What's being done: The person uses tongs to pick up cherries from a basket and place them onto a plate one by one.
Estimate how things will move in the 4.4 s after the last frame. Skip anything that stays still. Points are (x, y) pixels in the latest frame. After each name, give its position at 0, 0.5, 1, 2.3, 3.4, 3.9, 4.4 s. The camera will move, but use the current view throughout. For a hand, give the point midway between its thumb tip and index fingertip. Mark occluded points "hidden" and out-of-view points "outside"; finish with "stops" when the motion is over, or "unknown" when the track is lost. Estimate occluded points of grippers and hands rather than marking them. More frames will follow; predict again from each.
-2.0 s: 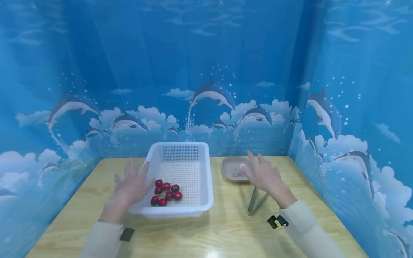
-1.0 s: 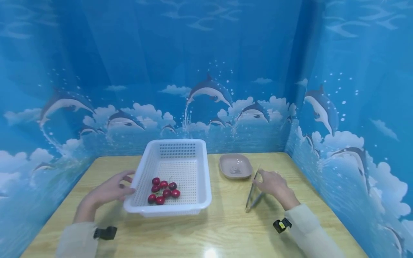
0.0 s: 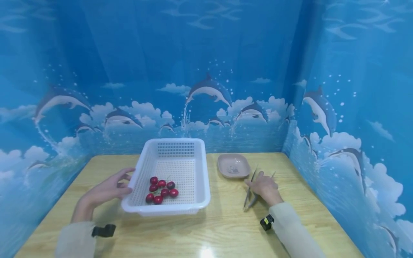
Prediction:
metal tongs: (254, 190) (258, 190) (263, 181) (242, 164) (225, 161) (219, 161) (215, 161)
right hand: (254, 178) (260, 178) (261, 175) (235, 163) (218, 163) (212, 163) (208, 163)

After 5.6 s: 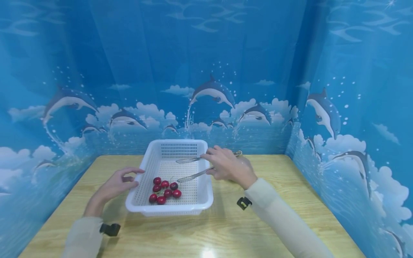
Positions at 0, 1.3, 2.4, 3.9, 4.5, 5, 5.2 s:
metal tongs: (209, 163) (196, 161) (188, 166) (195, 159) (208, 157) (225, 153) (231, 152)
dark red cherry: (174, 186) (174, 186) (174, 186) (173, 175) (183, 170) (197, 162) (203, 160)
right hand: (202, 166) (191, 166) (186, 169) (193, 162) (206, 160) (221, 155) (228, 154)

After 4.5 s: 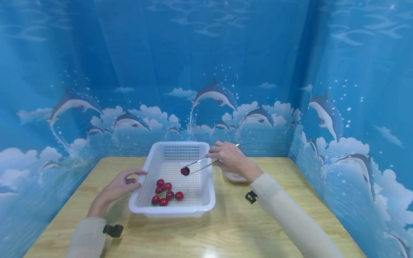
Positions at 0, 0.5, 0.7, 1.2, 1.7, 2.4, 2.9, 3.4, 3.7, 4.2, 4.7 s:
metal tongs: (210, 159) (227, 155) (233, 154) (245, 154) (253, 158) (255, 162) (256, 163) (254, 161) (249, 159) (243, 159) (235, 158)
dark red cherry: (185, 171) (200, 164) (205, 162) (218, 161) (228, 163) (231, 167) (232, 170) stops
right hand: (208, 162) (223, 157) (230, 156) (241, 156) (250, 160) (251, 165) (251, 166) (248, 161) (244, 158) (237, 164) (228, 158)

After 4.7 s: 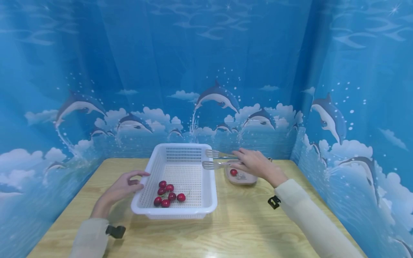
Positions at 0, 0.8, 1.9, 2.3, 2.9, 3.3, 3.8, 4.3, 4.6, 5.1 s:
metal tongs: (237, 160) (223, 161) (215, 162) (203, 162) (199, 171) (196, 179) (197, 178) (195, 181) (195, 181) (198, 178)
right hand: (230, 160) (218, 163) (206, 167) (200, 168) (196, 175) (195, 183) stops

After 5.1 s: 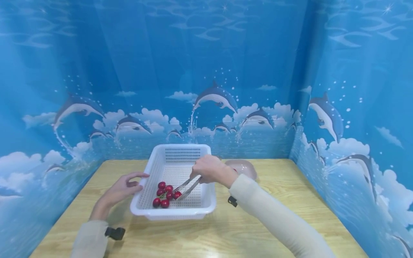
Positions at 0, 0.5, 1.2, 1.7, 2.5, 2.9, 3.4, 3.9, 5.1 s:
metal tongs: (197, 178) (203, 174) (211, 169) (216, 166) (229, 160) (241, 154) (252, 155) (257, 156) (260, 158)
bright red cherry: (177, 195) (180, 187) (185, 182) (189, 178) (201, 169) (211, 162) (222, 162) (230, 162) (237, 164)
right hand: (195, 182) (201, 177) (209, 174) (214, 170) (227, 162) (237, 158) (246, 159) (252, 160) (257, 162)

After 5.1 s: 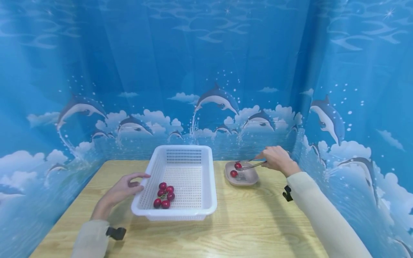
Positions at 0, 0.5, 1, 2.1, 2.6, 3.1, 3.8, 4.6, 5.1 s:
metal tongs: (261, 160) (259, 163) (259, 163) (257, 157) (248, 157) (240, 155) (231, 156) (223, 158) (216, 159)
right hand: (258, 164) (256, 165) (256, 166) (250, 161) (241, 160) (234, 158) (222, 160) (212, 163) (205, 164)

